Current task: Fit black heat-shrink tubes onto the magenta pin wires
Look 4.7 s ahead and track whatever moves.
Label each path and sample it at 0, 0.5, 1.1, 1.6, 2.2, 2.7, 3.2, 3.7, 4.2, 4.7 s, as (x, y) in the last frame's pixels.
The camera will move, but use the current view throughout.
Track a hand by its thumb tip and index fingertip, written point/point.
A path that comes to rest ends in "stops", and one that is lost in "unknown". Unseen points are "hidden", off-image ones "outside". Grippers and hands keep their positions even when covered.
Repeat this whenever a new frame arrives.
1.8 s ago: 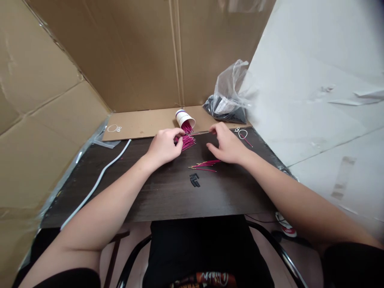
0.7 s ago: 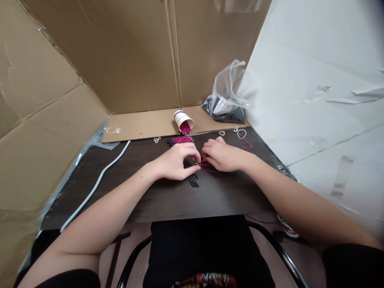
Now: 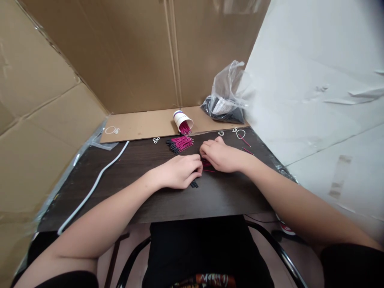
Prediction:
magenta pin wire: hidden (207, 159) (202, 145) (201, 145) (201, 148) (200, 148) (200, 149) (200, 149) (184, 139) hidden
left hand: (199, 174)/(198, 176) (198, 153)/(198, 152) (192, 144)/(194, 145) (193, 147)/(196, 146) (196, 151)/(198, 149) (196, 152)/(199, 150) (196, 152)/(198, 150) (196, 152)/(198, 149) (176, 141)/(180, 140) (179, 145)/(180, 145)
right hand: (205, 156)/(205, 158) (212, 158)/(213, 161) (204, 145)/(204, 147) (205, 146)/(203, 149) (204, 148)/(200, 151) (204, 148)/(200, 152) (203, 149)/(199, 153) (202, 149)/(200, 153) (206, 153)/(208, 148) (207, 158)/(209, 160)

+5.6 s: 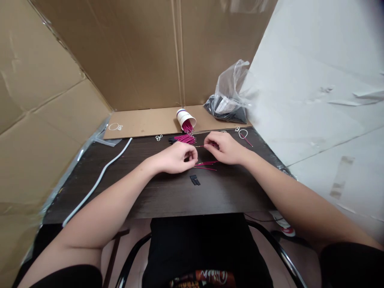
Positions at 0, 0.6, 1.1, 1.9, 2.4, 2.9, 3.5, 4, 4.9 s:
magenta pin wire: (203, 146) (204, 143) (203, 144) (202, 146) (201, 145) (191, 135) hidden hidden hidden
magenta pin wire: hidden hidden hidden hidden hidden hidden hidden (205, 163) (203, 147)
left hand: (195, 164)/(194, 165) (193, 144)/(192, 145) (194, 147)/(193, 148) (196, 147)/(195, 148) (197, 148)/(196, 148) (184, 139)/(187, 139) (176, 143)/(175, 143) (198, 176)/(200, 174) (203, 162)/(200, 161)
right hand: (206, 146)/(207, 148) (207, 143)/(209, 146) (208, 143)/(208, 147) (205, 145)/(205, 149) (205, 146)/(205, 149) (206, 145)/(209, 133) (210, 159)/(211, 161) (210, 161)/(211, 164) (207, 146)/(205, 148)

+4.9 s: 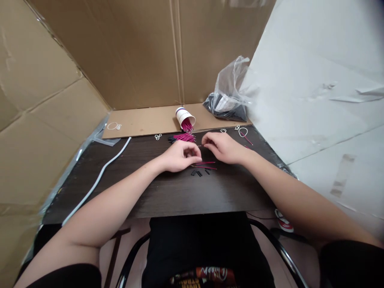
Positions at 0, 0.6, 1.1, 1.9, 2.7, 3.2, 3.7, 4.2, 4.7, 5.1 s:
magenta pin wire: (202, 146) (202, 143) (202, 145) (201, 145) (185, 137) hidden hidden hidden hidden hidden
magenta pin wire: (206, 162) (206, 162) (206, 162) (206, 162) (206, 162) (206, 162) (205, 154) (203, 146) (202, 138) (202, 139)
black heat-shrink tube: (208, 172) (208, 172) (208, 172) (208, 172) (208, 172) (208, 172) (203, 160) (198, 149) (194, 139) (195, 140)
left hand: (202, 161)/(200, 160) (196, 145)/(194, 144) (198, 148)/(196, 148) (199, 148)/(198, 147) (179, 141)/(178, 140) (180, 143)/(179, 142) (207, 172)/(208, 173) (204, 162)/(203, 163) (196, 142)/(196, 139) (197, 143)/(198, 140)
right hand: (206, 145)/(205, 146) (205, 144)/(204, 147) (207, 144)/(203, 147) (204, 145)/(202, 148) (208, 145)/(209, 139) (205, 160)/(206, 162) (207, 159)/(210, 161) (206, 145)/(203, 147) (209, 138)/(209, 142) (209, 139)/(208, 143)

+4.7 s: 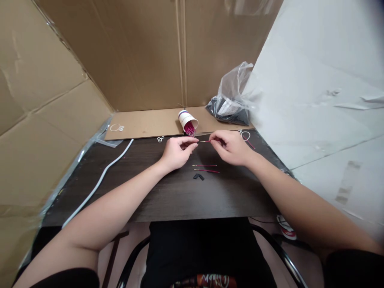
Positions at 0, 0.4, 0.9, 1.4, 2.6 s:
magenta pin wire: (207, 142) (206, 143) (205, 147) (205, 149) (192, 143)
black heat-shrink tube: (197, 142) (199, 143) (201, 146) (201, 148) hidden
left hand: (199, 145)/(199, 142) (200, 146)/(201, 143) (201, 148)/(203, 147) (201, 150)/(204, 150) (190, 146)/(190, 146)
right hand: (213, 142)/(212, 145) (213, 143)/(211, 146) (209, 147)/(209, 149) (209, 148)/(208, 152) (205, 160)/(207, 163)

